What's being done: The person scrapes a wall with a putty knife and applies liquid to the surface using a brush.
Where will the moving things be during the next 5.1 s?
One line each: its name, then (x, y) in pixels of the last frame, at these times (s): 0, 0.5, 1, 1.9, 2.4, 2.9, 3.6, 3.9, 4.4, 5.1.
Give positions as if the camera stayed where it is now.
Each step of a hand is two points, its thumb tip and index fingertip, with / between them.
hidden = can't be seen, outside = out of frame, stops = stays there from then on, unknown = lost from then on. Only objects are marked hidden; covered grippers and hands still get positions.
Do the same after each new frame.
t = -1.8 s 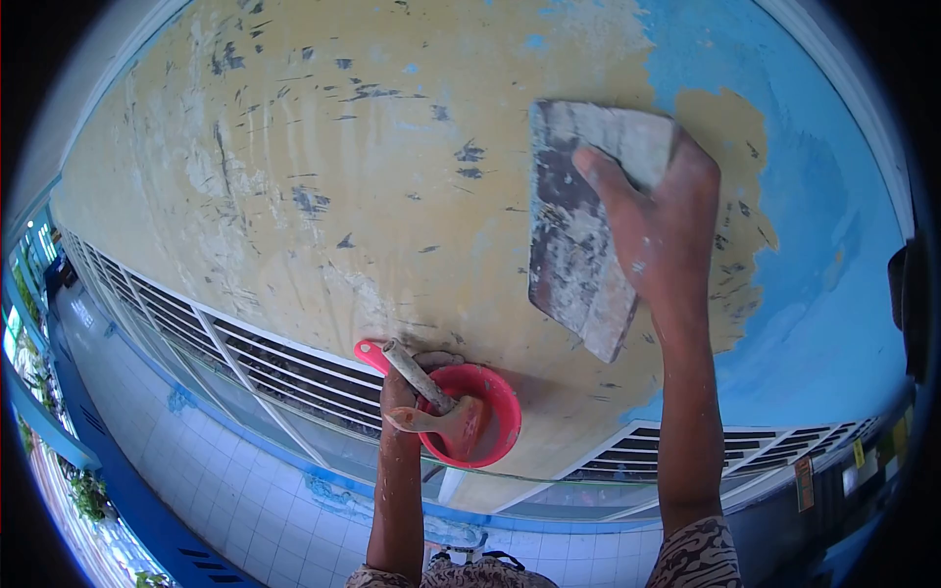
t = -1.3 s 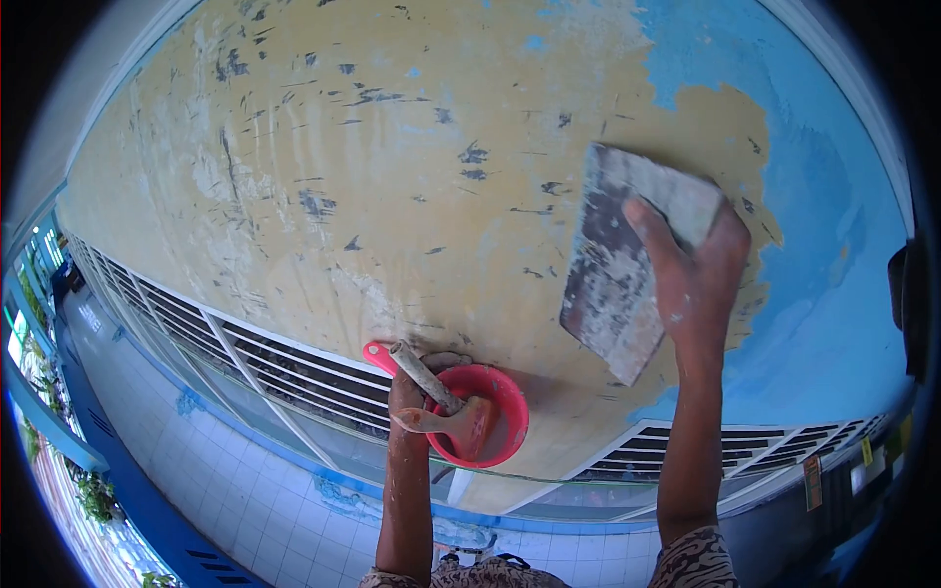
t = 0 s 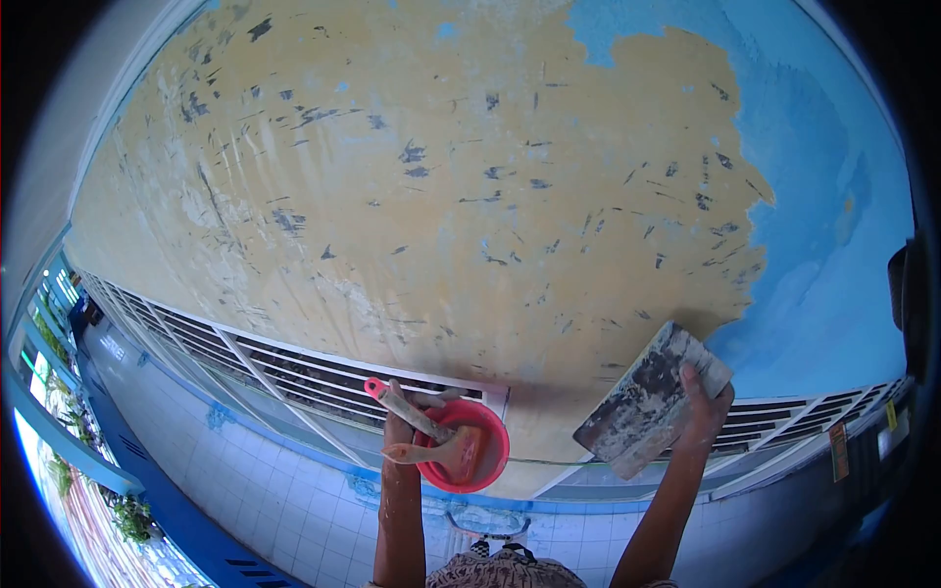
wide metal putty scraper: (651, 400) (580, 435) (554, 457) (515, 452) (517, 473) (515, 478) (502, 469) (489, 467) (506, 473) (482, 464)
red plastic dipper with a stick-handled tool: (462, 445) (475, 515) (493, 530) (497, 535) (480, 536) (485, 530) (479, 526) (465, 524) (478, 527) (467, 521)
wooden-handled paintbrush: (444, 454) (460, 518) (479, 530) (480, 533) (469, 531) (472, 527) (465, 523) (450, 522) (465, 523) (453, 519)
left hand: (388, 384)/(436, 404) (424, 453)/(438, 479) (449, 467)/(456, 483) (469, 468)/(461, 486) (468, 473)/(456, 486) (468, 465)/(479, 467) (452, 463)/(464, 463) (433, 460)/(445, 461) (455, 463)/(468, 465) (432, 459)/(443, 457)
right hand: (687, 364)/(695, 356) (622, 416)/(625, 399) (595, 446)/(590, 425) (583, 450)/(563, 434) (501, 440)/(505, 426) (521, 452)/(525, 454) (574, 486)/(571, 486) (565, 501)/(568, 491) (554, 456)/(552, 453) (580, 484)/(579, 484)

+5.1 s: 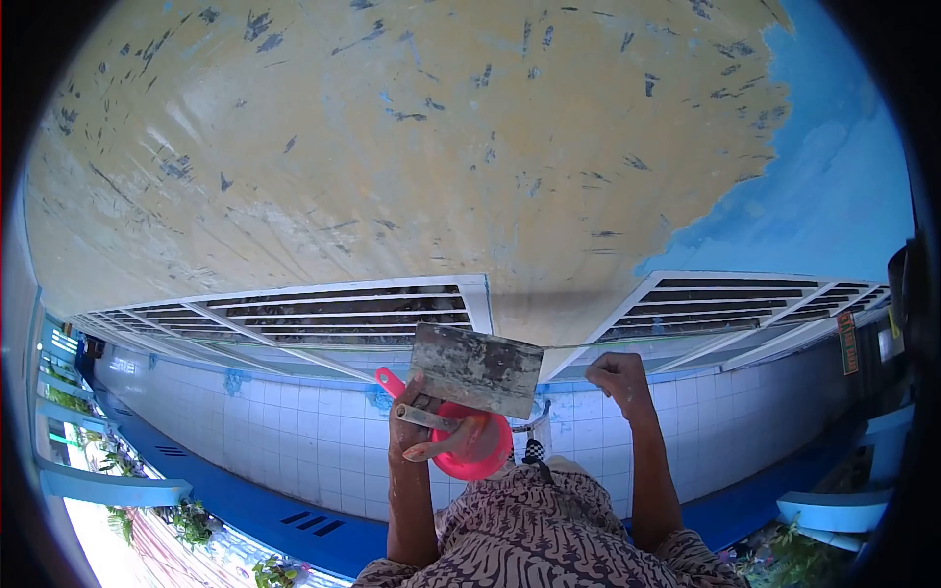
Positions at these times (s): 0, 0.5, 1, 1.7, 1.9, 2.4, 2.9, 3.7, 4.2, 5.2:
wide metal putty scraper: (475, 370) (493, 370) (535, 356) hidden hidden hidden hidden hidden hidden hidden
red plastic dipper with a stick-handled tool: (470, 440) (486, 443) (520, 448) (521, 379) (508, 336) (461, 285) (466, 274) (461, 274) (455, 275) (451, 276)
wooden-handled paintbrush: (454, 440) (470, 446) (501, 453) (492, 398) (480, 356) (437, 305) (434, 290) (429, 290) (419, 292) (417, 292)
left hand: (417, 375)/(431, 369) (430, 377)/(448, 370) (450, 364)/(463, 383) (366, 305)/(415, 313) (335, 267)/(390, 258) (274, 247)/(335, 221) (285, 213)/(329, 201) (287, 209)/(332, 190) (289, 205)/(327, 192) (286, 210)/(328, 198)
right hand: (589, 379)/(588, 379) (534, 440)/(527, 396) (540, 407)/(547, 360) unknown

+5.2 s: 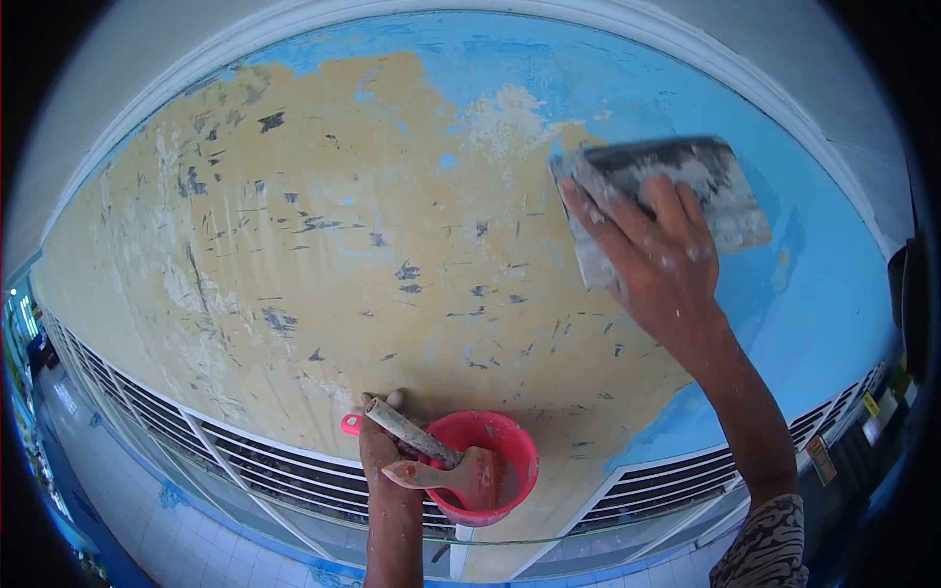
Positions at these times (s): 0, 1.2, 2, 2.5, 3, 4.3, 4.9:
wide metal putty scraper: (660, 206) (649, 272) (603, 187) (548, 214) (548, 137) (520, 85) (503, 98)
right hand: (612, 224)/(576, 182) (607, 284)/(578, 244) (552, 233)/(512, 174) (491, 218)/(453, 173) (465, 165)/(447, 122) (424, 91)/(428, 85) (402, 95)/(406, 92)

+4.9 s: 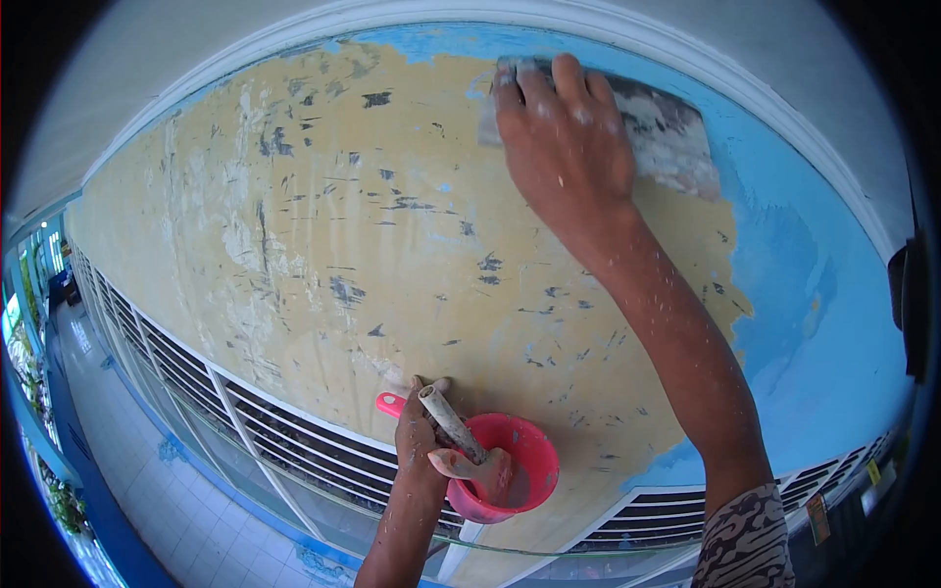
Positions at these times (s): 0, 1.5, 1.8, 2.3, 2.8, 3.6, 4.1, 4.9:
wide metal putty scraper: (604, 123) (647, 143) (656, 137) (668, 173) (679, 148) (639, 188) (631, 114) (592, 165)
red plastic dipper with a stick-handled tool: (501, 467) (495, 468) (495, 468) (494, 468) (496, 468) (496, 469) (495, 471) (482, 484)
wooden-handled paintbrush: (482, 472) (475, 474) (475, 473) (473, 474) (473, 473) (475, 475) (476, 475) (461, 490)
left hand: (410, 378)/(443, 384) (410, 376)/(440, 382) (409, 378)/(437, 385) (409, 379)/(436, 384) (410, 378)/(435, 384) (418, 380)/(431, 385) (424, 382)/(431, 385) (395, 393)/(421, 397)
right hand: (517, 102)/(520, 100) (591, 133)/(568, 88) (585, 126)/(584, 103) (610, 157)/(602, 134) (623, 152)/(599, 108) (561, 167)/(563, 153) (548, 114)/(543, 100) (510, 150)/(503, 124)

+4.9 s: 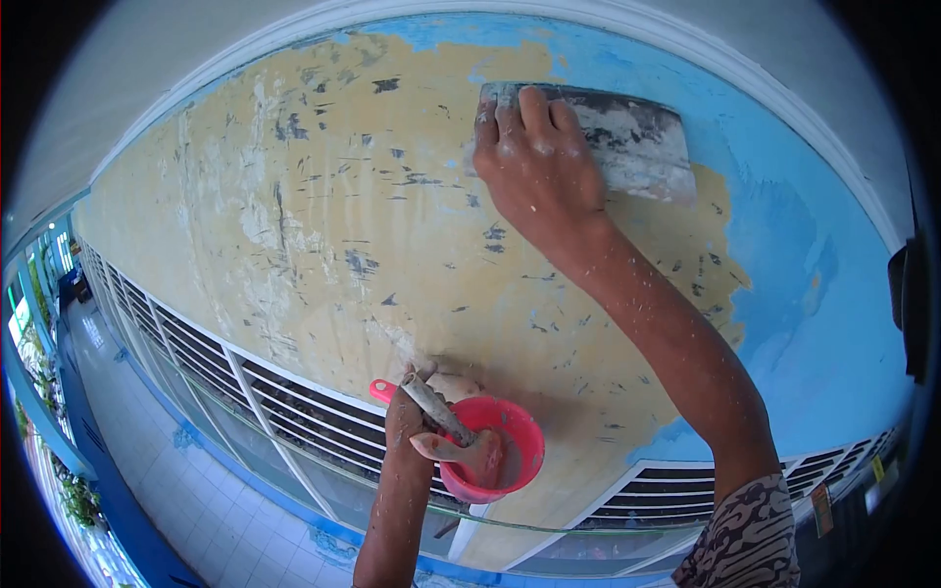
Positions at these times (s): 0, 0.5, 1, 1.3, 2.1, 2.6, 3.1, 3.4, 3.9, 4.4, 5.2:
wide metal putty scraper: (585, 140) (568, 69) (553, 141) (586, 317) (569, 543) (563, 537) (568, 481) (542, 488) (504, 482) (491, 483) (475, 484)
red plastic dipper with a stick-handled tool: (490, 448) (471, 479) (466, 484) (455, 515) (472, 559) (478, 563) (518, 581) (526, 579) (509, 567) (505, 560) (496, 557)
wooden-handled paintbrush: (469, 454) (449, 488) (446, 495) (434, 526) (455, 566) (464, 570) (502, 582) (510, 580) (495, 570) (487, 569) (519, 553)
left hand: (407, 360)/(432, 364) (379, 398)/(407, 399) (372, 412)/(398, 414) (365, 448)/(390, 452) (396, 496)/(419, 502) (406, 500)/(427, 507) (480, 509)/(491, 511) (494, 511)/(493, 527) (461, 503)/(458, 520) (449, 504)/(451, 515) (433, 506)/(438, 516)
right hand: (510, 128)/(503, 105) (485, 64)/(489, 56) (479, 145)/(481, 126) (516, 347)/(506, 307) (565, 525)/(572, 507) (575, 516)/(576, 506) (602, 493)/(605, 464) (582, 490)/(578, 470) (560, 532)/(560, 525) (500, 574)/(487, 560) (515, 557)/(516, 546)

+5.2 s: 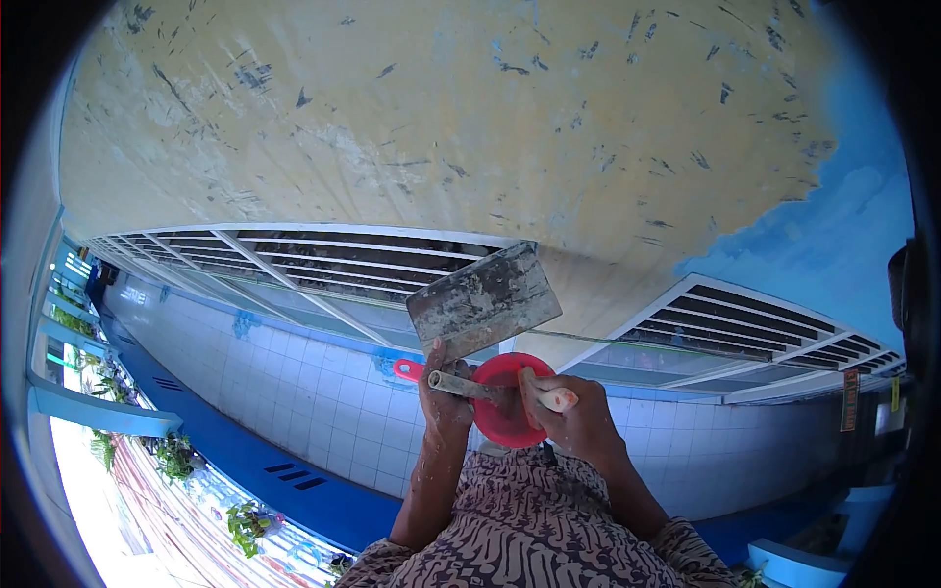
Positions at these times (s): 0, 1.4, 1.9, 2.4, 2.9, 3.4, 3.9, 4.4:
wide metal putty scraper: (484, 303) (482, 303) (463, 299) (456, 311) (464, 308) (435, 316) (396, 314) (367, 309)
red plastic dipper with a stick-handled tool: (515, 400) (514, 392) (502, 389) (499, 401) (505, 390) (480, 389) (461, 390) (430, 380)
wooden-handled paintbrush: (540, 397) (609, 375) (650, 324) hidden hidden hidden hidden hidden
left hand: (435, 339)/(444, 350) (431, 340)/(443, 344) (412, 339)/(424, 344) (406, 350)/(415, 358) (415, 347)/(423, 357) (393, 358)/(402, 365) (360, 363)/(371, 369) (329, 356)/(342, 354)
right hand: (535, 402)/(536, 387) (609, 376)/(619, 354) (662, 337)/(676, 303) unknown

